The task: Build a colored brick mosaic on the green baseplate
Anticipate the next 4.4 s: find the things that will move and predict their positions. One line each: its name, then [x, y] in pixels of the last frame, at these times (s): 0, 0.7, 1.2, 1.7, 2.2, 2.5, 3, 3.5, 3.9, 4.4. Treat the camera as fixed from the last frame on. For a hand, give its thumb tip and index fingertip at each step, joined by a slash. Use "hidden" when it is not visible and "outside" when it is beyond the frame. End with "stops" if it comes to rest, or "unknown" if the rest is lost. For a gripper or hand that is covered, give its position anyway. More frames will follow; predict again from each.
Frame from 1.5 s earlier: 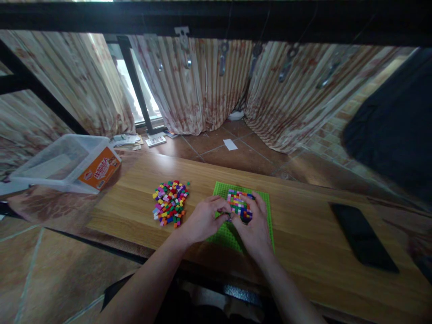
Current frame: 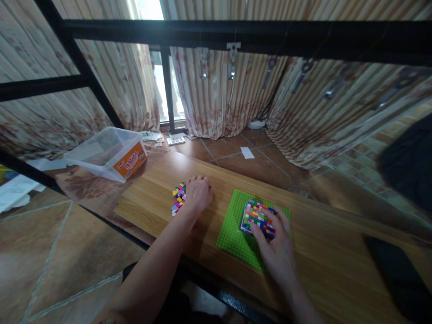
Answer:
small dark brick: hidden [241, 213] [245, 218] [245, 220] [246, 223] stops
left hand: [209, 187]/[209, 186] [237, 218]/[242, 218] [244, 226]/[249, 224] [243, 226]/[254, 215] [241, 223]/[255, 216] [243, 223]/[255, 215] [244, 223]/[255, 218] [243, 223]/[256, 217] [243, 224]/[254, 219] [245, 224]/[254, 220]
right hand: [253, 223]/[260, 212] [261, 220]/[262, 212] [263, 220]/[262, 211] [262, 220]/[262, 211] [255, 221]/[262, 211] [249, 220]/[260, 208] stops

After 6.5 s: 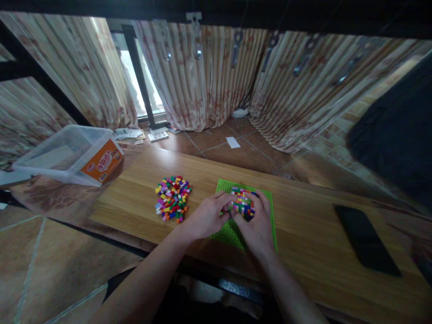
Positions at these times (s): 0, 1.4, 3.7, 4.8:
left hand: [230, 212]/[239, 206] [229, 204]/[229, 189] [189, 184]/[193, 187] [232, 193]/[236, 195]
right hand: [234, 208]/[244, 195] [263, 203]/[258, 199] [256, 203]/[255, 198] [256, 202]/[253, 197]

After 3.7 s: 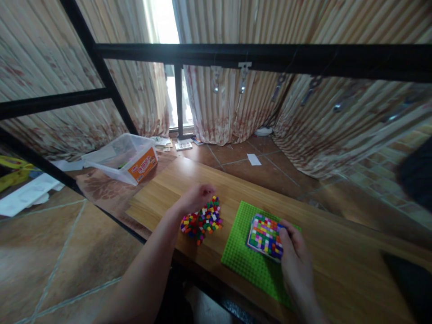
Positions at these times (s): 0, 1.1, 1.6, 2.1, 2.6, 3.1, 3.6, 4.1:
left hand: [214, 196]/[217, 199] [257, 212]/[261, 215] [258, 212]/[263, 217] [259, 213]/[264, 216] [258, 214]/[264, 214] [233, 193]/[238, 194] [212, 196]/[217, 197] [214, 198]/[220, 201]

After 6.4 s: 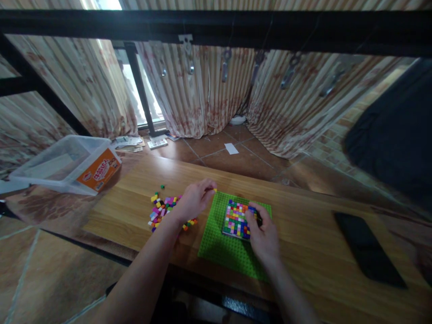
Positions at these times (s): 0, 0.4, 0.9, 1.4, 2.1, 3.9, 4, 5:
small yellow brick: [215, 190] [228, 196] [235, 199] stops
left hand: [213, 192]/[216, 194] [227, 197]/[232, 201] [235, 202]/[241, 199] [235, 203]/[242, 202] [233, 204]/[238, 205] stops
right hand: [248, 211]/[247, 205] [250, 211]/[247, 204] [249, 211]/[244, 206] [248, 210]/[244, 206] [262, 207]/[258, 201] [329, 227]/[370, 227] [329, 227]/[368, 227] [386, 230]/[390, 234]

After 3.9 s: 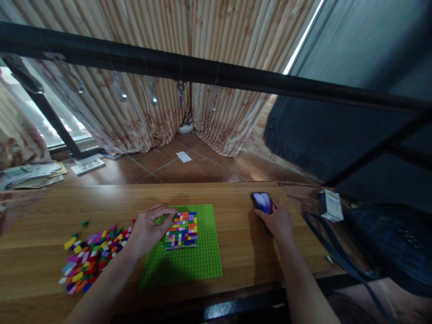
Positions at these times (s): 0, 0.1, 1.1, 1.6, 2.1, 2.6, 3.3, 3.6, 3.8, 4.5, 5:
right hand: [256, 208]/[278, 199] [256, 208]/[277, 199] [281, 199]/[286, 201] [208, 207]/[206, 202] [188, 219]/[188, 213] [186, 221]/[187, 213] [186, 222]/[187, 214] [186, 221]/[187, 214] [184, 222]/[188, 213] [170, 241]/[181, 214] [168, 247]/[180, 214]

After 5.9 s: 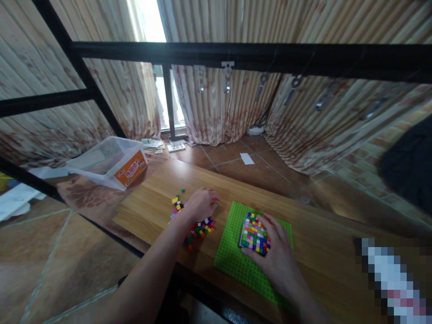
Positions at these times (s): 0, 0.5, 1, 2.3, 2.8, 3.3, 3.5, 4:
small green brick: [217, 205] [218, 206] [237, 204] hidden [255, 214] [255, 214] [254, 214] hidden
left hand: [214, 205]/[220, 207] [213, 206]/[218, 208] [234, 207]/[235, 209] [254, 217]/[261, 223] [251, 216]/[260, 204] [250, 216]/[259, 206] [250, 216]/[257, 207] [255, 216]/[258, 209]
right hand: [246, 245]/[257, 218] [246, 243]/[256, 218] [249, 239]/[258, 216] [254, 233]/[259, 216] stops

